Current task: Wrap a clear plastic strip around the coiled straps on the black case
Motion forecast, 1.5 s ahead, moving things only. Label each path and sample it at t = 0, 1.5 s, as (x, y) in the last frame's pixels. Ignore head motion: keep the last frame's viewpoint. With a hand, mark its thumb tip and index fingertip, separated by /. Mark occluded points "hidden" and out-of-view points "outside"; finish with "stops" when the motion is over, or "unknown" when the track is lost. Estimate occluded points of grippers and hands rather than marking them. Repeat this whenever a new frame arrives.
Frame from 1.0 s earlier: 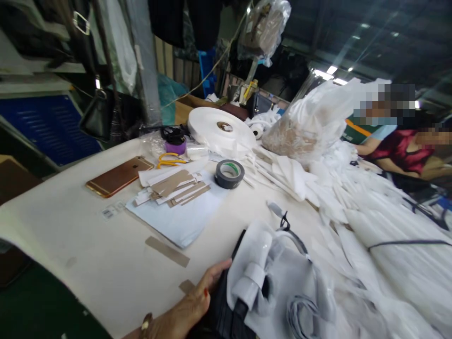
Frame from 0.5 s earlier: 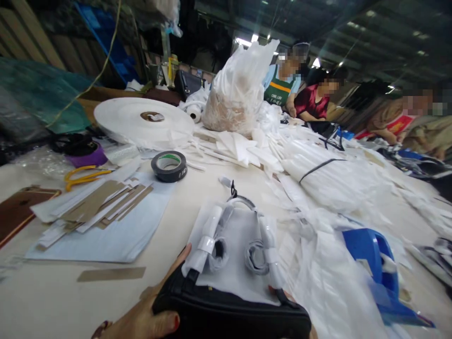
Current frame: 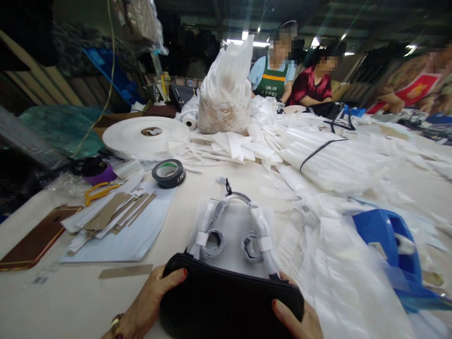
black case with coiled straps: (232, 282) (227, 259)
left hand: (187, 269)/(197, 275) (202, 243)/(198, 242)
right hand: (276, 297)/(276, 277) (259, 274)/(261, 261)

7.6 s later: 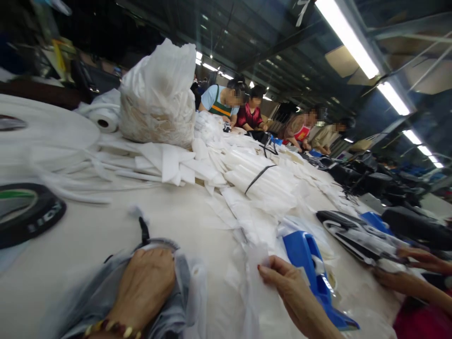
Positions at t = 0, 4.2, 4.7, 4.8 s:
black case with coiled straps: (134, 315) outside outside outside
left hand: (164, 265)/(169, 273) (112, 251)/(126, 244) (130, 246)/(140, 245) (132, 246)/(142, 245)

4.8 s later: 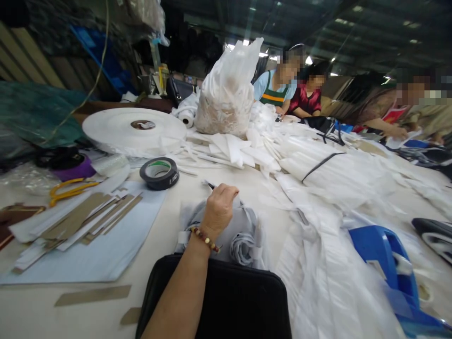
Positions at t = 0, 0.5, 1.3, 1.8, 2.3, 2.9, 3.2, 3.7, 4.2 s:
clear plastic strip: hidden (210, 307) (207, 326) (204, 330) outside outside outside outside (223, 262)
left hand: (235, 192)/(239, 194) (236, 206)/(242, 204) (236, 200)/(234, 194) (231, 189)/(226, 189) (224, 204)/(224, 208) (220, 241)/(224, 250) (225, 256)/(228, 262) (228, 270)/(228, 276) (224, 302)/(223, 308)

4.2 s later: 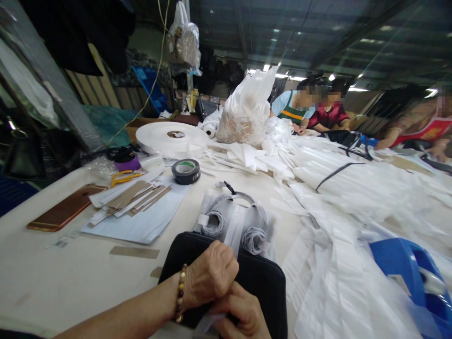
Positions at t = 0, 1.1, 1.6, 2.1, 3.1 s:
clear plastic strip: (233, 237) (233, 241) (231, 244) (232, 246) (228, 258)
left hand: (232, 264)/(230, 273) (233, 277)/(228, 287) (220, 291)/(234, 280) (221, 296)/(234, 281) (206, 297)/(219, 293)
right hand: (216, 319)/(207, 320) (214, 325)/(206, 338) unknown

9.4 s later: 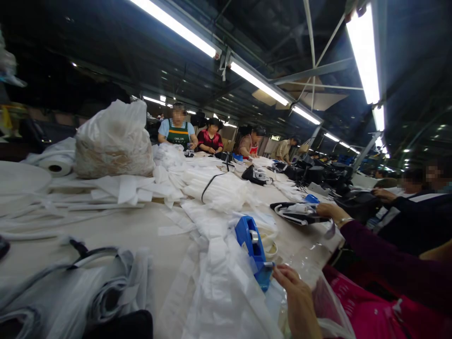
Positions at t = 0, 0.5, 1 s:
right hand: (271, 266)/(269, 273) (273, 295)/(277, 306) unknown

